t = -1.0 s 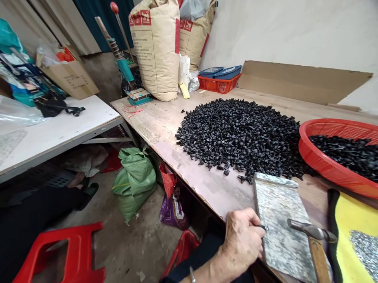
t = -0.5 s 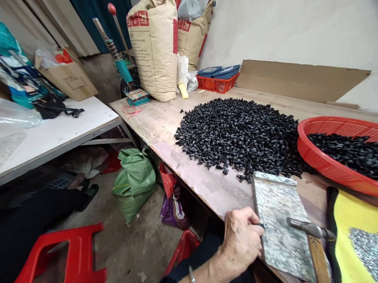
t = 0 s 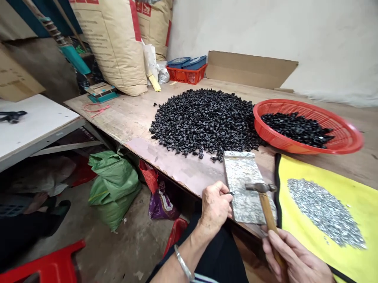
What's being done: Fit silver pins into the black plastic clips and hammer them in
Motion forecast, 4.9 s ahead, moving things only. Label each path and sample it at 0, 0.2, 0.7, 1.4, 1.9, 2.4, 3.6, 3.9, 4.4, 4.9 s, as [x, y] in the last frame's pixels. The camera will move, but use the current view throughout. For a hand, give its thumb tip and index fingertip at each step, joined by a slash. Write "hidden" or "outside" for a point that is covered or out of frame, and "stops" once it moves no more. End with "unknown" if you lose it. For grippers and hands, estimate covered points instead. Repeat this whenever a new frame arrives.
wooden-handled hammer: [269, 216] [271, 223] [268, 225] [274, 223] [272, 218] [256, 216] [260, 213] [258, 214] [265, 202] [258, 206]
small black plastic clip: [231, 193] [232, 193] [231, 193] [231, 194] [232, 193] [230, 193] [231, 191] [230, 193] [230, 191] [223, 224]
left hand: [231, 198]/[231, 197] [231, 198]/[231, 196] [232, 195]/[228, 194] [230, 196]/[228, 194] [230, 196]/[229, 194] [230, 195]/[229, 193] [230, 194]/[229, 193] [230, 193]/[229, 193] [230, 193]/[228, 194] [226, 229]/[219, 229]
right hand: [268, 234]/[265, 229] [269, 239]/[267, 231] [274, 245]/[273, 227] [282, 245]/[283, 225] [275, 236]/[278, 222] [272, 236]/[271, 219] [273, 237]/[273, 219] [273, 238]/[271, 219] [269, 220]/[267, 213] [258, 227]/[258, 225]

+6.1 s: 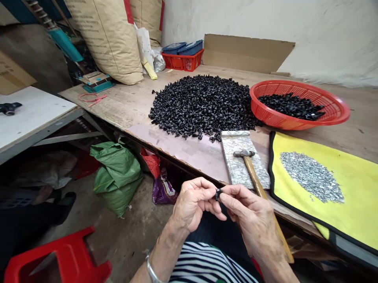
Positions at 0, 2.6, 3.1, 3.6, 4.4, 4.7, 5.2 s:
wooden-handled hammer: [257, 182] [257, 182] [257, 182] [257, 182] [262, 192] [263, 192] [284, 189]
small black plastic clip: [218, 193] hidden hidden [232, 193] [230, 171] stops

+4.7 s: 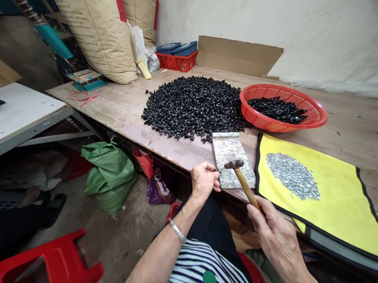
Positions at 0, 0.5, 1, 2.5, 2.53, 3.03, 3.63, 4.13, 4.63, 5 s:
wooden-handled hammer: [248, 191] [267, 188] [241, 188] [237, 184] [237, 183] [237, 178] stops
small black plastic clip: [219, 171] [218, 171] [218, 172] [212, 182] [213, 181] hidden hidden hidden hidden hidden
small black plastic clip: hidden hidden hidden hidden hidden hidden [201, 137] [202, 137] [206, 144] [200, 144]
left hand: [219, 173]/[216, 171] [219, 174]/[216, 172] [219, 175]/[215, 172] [212, 184]/[209, 179] [213, 184]/[210, 180] [224, 191]/[220, 189] [201, 142]/[202, 142] [203, 139]/[203, 141] [205, 143]/[206, 144] [200, 142]/[202, 143]
right hand: [247, 205]/[246, 199] [259, 206]/[262, 192] [247, 205]/[247, 194] [240, 185]/[236, 184] [238, 184]/[233, 183] [230, 177]/[236, 187] [240, 179]/[237, 181] [292, 202]/[295, 200] unknown

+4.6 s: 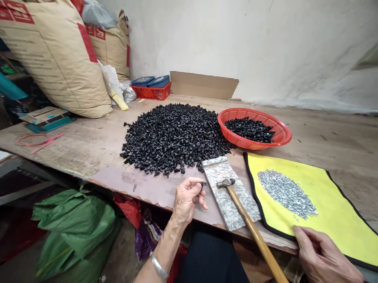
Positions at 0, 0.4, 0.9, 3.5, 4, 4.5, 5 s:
small black plastic clip: [203, 184] [197, 184] [196, 185] hidden [218, 276] [208, 269] outside
left hand: [203, 184]/[203, 183] [197, 182]/[198, 182] [198, 184]/[194, 181] unknown

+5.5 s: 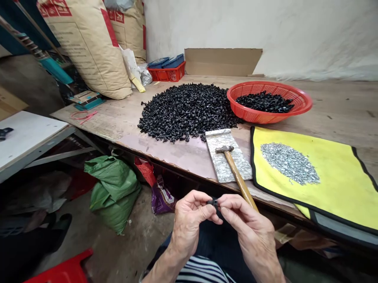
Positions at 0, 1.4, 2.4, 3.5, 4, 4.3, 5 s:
small black plastic clip: [215, 204] [215, 232] [214, 227] [210, 160] stops
left hand: [216, 205]/[212, 201] [219, 237]/[217, 236] [218, 231]/[212, 224] [215, 161]/[210, 160] [215, 162]/[210, 161] [212, 164]/[209, 162] [212, 164]/[209, 162]
right hand: [224, 208]/[223, 213] [217, 233]/[222, 236] [214, 224]/[222, 230] [232, 176]/[235, 181] [240, 187]/[241, 186] [240, 188]/[239, 186] [240, 188]/[241, 182]

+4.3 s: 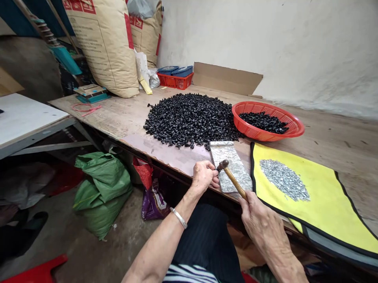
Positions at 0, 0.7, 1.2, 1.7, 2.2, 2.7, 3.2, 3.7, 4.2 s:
wooden-handled hammer: [237, 185] [238, 184] [245, 181] [252, 183] [236, 181] [231, 186] [243, 176] [249, 185] [249, 185]
small black plastic clip: [217, 171] [218, 171] [218, 171] [217, 172] [217, 171] [216, 170] [217, 180] [233, 209] [238, 213]
left hand: [217, 173]/[215, 171] [217, 173]/[215, 170] [217, 173]/[216, 171] [217, 173]/[216, 171] [218, 173]/[216, 171] [218, 173]/[215, 171] [218, 183]/[213, 183] [234, 214]/[228, 214] [240, 216]/[234, 213]
right hand: [244, 199]/[242, 197] [244, 198]/[244, 192] [249, 197]/[249, 186] [249, 196]/[252, 184] [245, 197]/[243, 185] [243, 198]/[243, 185] [245, 186]/[242, 187] [242, 206]/[230, 206] [250, 210]/[238, 212]

